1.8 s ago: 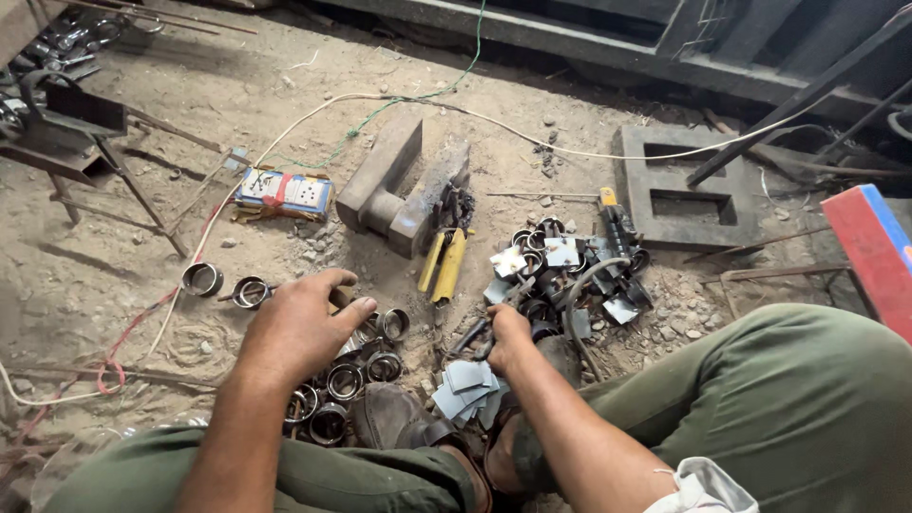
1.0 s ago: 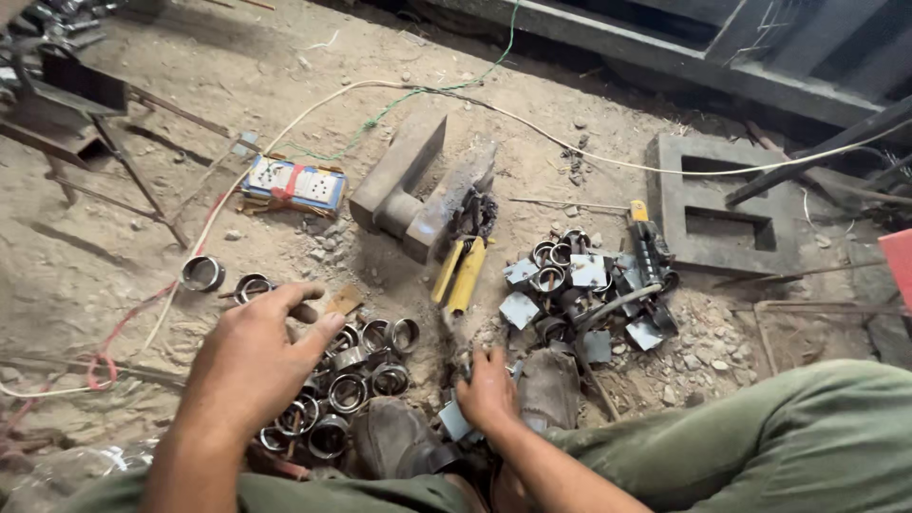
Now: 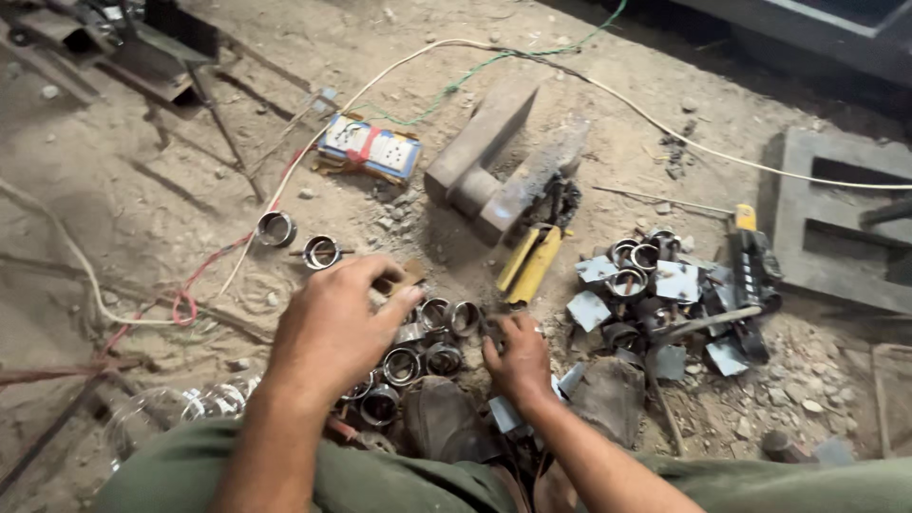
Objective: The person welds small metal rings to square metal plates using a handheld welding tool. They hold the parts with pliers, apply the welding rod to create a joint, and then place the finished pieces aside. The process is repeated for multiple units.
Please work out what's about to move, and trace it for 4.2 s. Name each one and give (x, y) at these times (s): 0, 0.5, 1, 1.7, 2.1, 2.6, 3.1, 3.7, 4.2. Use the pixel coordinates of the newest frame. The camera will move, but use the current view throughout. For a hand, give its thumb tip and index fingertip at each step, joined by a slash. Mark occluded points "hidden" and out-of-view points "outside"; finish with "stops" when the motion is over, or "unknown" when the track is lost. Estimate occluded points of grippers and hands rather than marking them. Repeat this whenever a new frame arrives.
metal pliers with dark handles: (492, 333) (522, 375) stops
plain metal ring: (465, 318) (460, 318) (446, 263) (463, 262) (468, 257) (466, 274) (469, 309) (338, 202) (337, 201)
left hand: (411, 295)/(393, 279) (442, 297)/(414, 273) (433, 266)/(394, 236) (447, 266)/(458, 263) (451, 264)/(458, 257) (410, 241)/(398, 215) (529, 486)/(512, 458) (496, 425)/(485, 406) (469, 382)/(463, 368)
right hand: (485, 341)/(488, 321) (470, 344)/(466, 301) (450, 299)/(442, 208) (462, 312)/(480, 227) (461, 302)/(478, 231) (476, 300)/(476, 264) (439, 330)/(444, 323) (329, 226)/(337, 183) (333, 254)/(329, 253)

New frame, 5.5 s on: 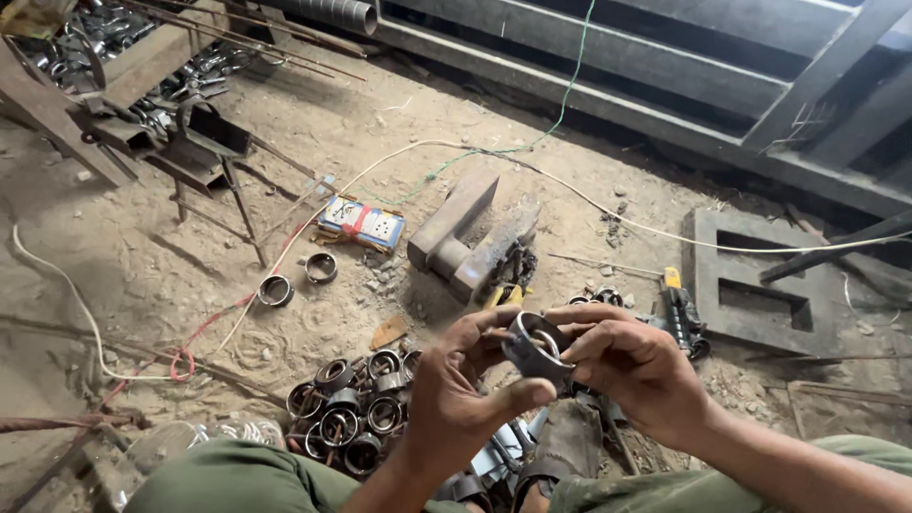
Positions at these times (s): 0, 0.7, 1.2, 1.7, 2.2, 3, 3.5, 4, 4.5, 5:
metal ring with cross pin: (539, 351) (502, 327) (517, 325) (547, 350) (537, 297) (471, 254) (468, 256) (473, 263) stops
left hand: (547, 391)/(523, 316) (454, 322)/(502, 328) (469, 321)/(511, 320) (536, 382)/(538, 319) (489, 466)/(507, 427) (497, 473)/(496, 434) (477, 435)/(471, 405) (380, 328)/(372, 293) (407, 359)/(395, 314) (423, 356)/(407, 333)
right hand: (578, 372)/(571, 362) (579, 396)/(552, 320) (593, 379)/(555, 310) (557, 408)/(542, 314) (536, 327)/(528, 275) (472, 277)/(479, 231) (477, 280)/(488, 228) (482, 376)/(481, 365) (485, 449)/(473, 438) (453, 410)/(444, 367)

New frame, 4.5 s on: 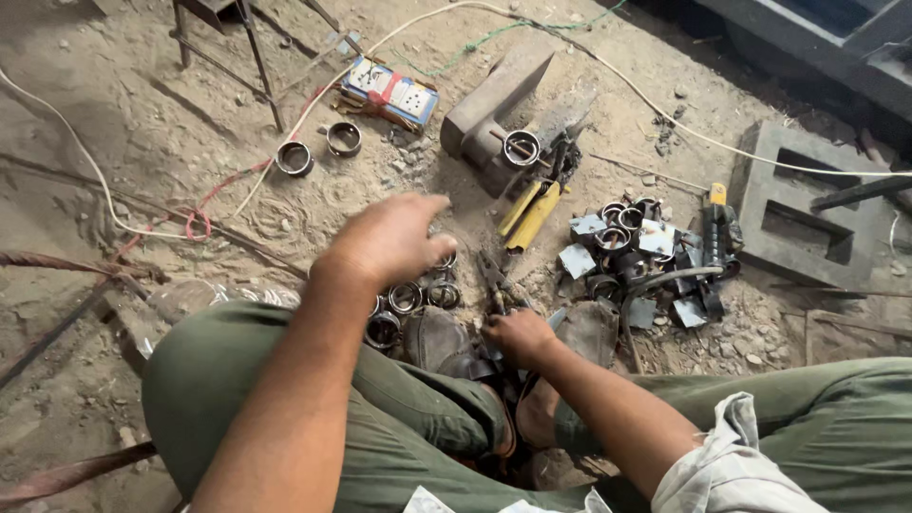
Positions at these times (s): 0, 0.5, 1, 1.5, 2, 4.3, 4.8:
square metal plate: hidden (487, 279) (505, 198) (501, 195) (528, 147) stops
left hand: (455, 243)/(441, 196) (472, 242)/(452, 218) (482, 200)/(480, 204) (482, 199)/(477, 199) (503, 260)/(471, 228) (508, 261)/(480, 236) (507, 262)/(480, 237)
right hand: (505, 346)/(493, 336) (486, 304)/(480, 262) (496, 241)/(529, 135) (506, 226)/(525, 168) (526, 167)/(544, 134) (521, 170)/(554, 110) (519, 175)/(555, 111)

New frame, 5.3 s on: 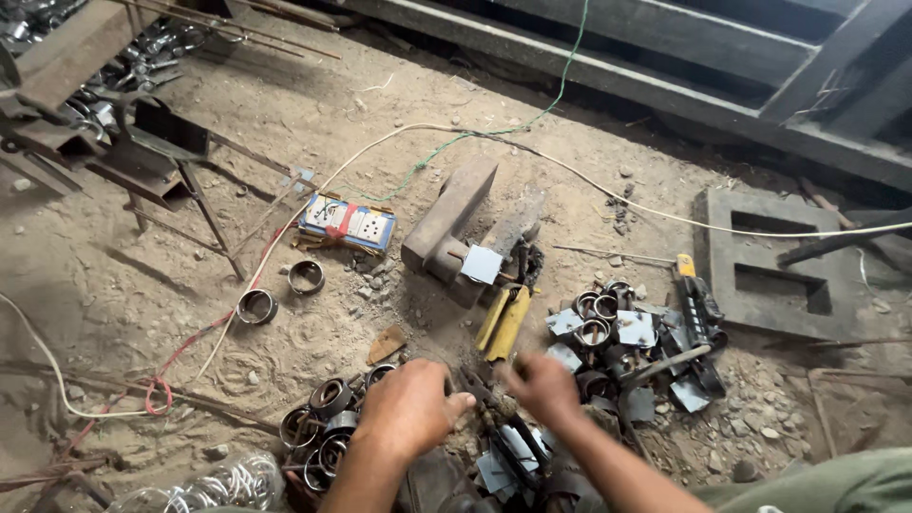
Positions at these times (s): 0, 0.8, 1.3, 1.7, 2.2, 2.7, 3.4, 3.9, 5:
metal pliers with dark handles: (493, 413) (485, 389) (462, 332) (466, 324) (483, 327) (455, 324) (465, 294) (462, 293) (487, 306)
yellow and black welding electrode holder: (691, 292) (691, 292) (691, 292) (691, 292) (693, 299) (748, 271) (753, 307) (733, 307) (725, 313)
left hand: (472, 403)/(440, 396) (497, 423)/(465, 416) (478, 371)/(475, 368) (479, 359)/(454, 332) (479, 371)/(465, 329) (468, 373)/(444, 333) (453, 339)/(445, 281) (446, 336)/(440, 283) (474, 357)/(466, 298)
right hand: (503, 368)/(520, 377) (499, 395)/(502, 388) (493, 335)/(496, 340) (703, 268)/(729, 276) (698, 284)/(695, 303) (749, 261)/(747, 272) (701, 325)/(719, 306) (680, 328)/(705, 299) (672, 336)/(700, 305)

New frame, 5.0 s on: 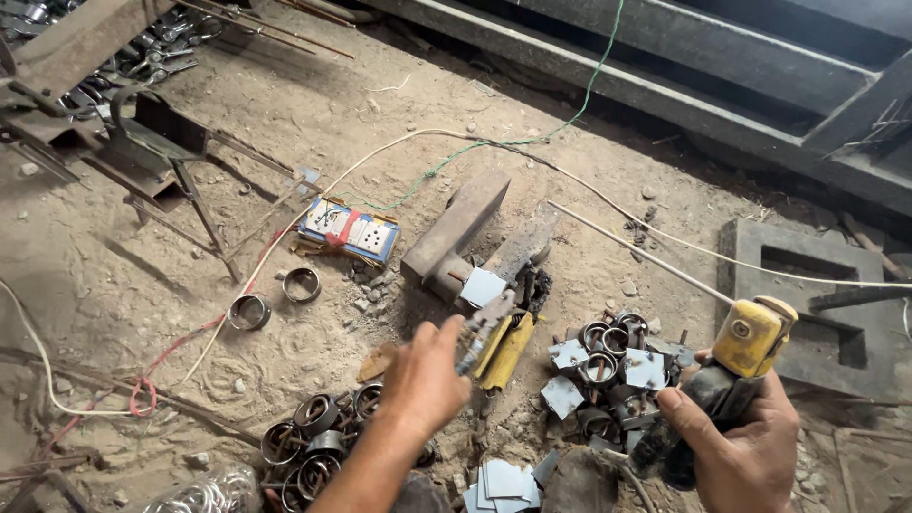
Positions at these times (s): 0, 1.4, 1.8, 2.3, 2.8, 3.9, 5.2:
metal pliers with dark handles: (479, 333) (481, 347) (485, 355) (463, 322) stops
yellow and black welding electrode holder: (731, 375) (731, 376) (733, 376) (727, 373) (677, 376) (649, 383) (651, 384)
left hand: (458, 390)/(456, 325) (467, 398)/(451, 332) (470, 407)/(458, 344) (452, 372)/(436, 311) (448, 375)/(434, 315) (446, 375)/(435, 317) (440, 371)/(436, 316)
right hand: (669, 393)/(704, 361) (670, 394)/(702, 367) (671, 393)/(704, 365) (664, 394)/(697, 366) (624, 401)/(656, 373) (606, 411)/(636, 376) (607, 412)/(634, 373)

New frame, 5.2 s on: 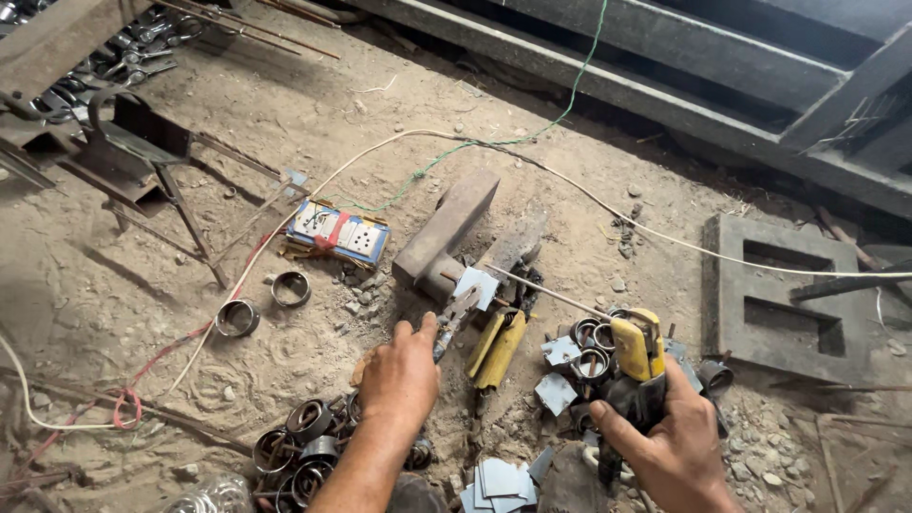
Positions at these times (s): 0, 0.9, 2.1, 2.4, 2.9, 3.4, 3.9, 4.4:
yellow and black welding electrode holder: (640, 378) (639, 375) (638, 379) (642, 379) (639, 379) (671, 376) (646, 378) (642, 378)
left hand: (431, 372)/(426, 317) (422, 356)/(423, 339) (427, 371)/(425, 321) (422, 361)/(425, 318) (426, 367)/(424, 320) (420, 363)/(427, 316) (432, 368)/(428, 320) (418, 354)/(428, 315)
right hand: (597, 406)/(622, 368) (598, 403)/(636, 363) (596, 406)/(622, 369) (601, 407)/(626, 369) (598, 407)/(622, 370) (618, 400)/(646, 370) (603, 408)/(629, 369) (601, 408)/(625, 379)

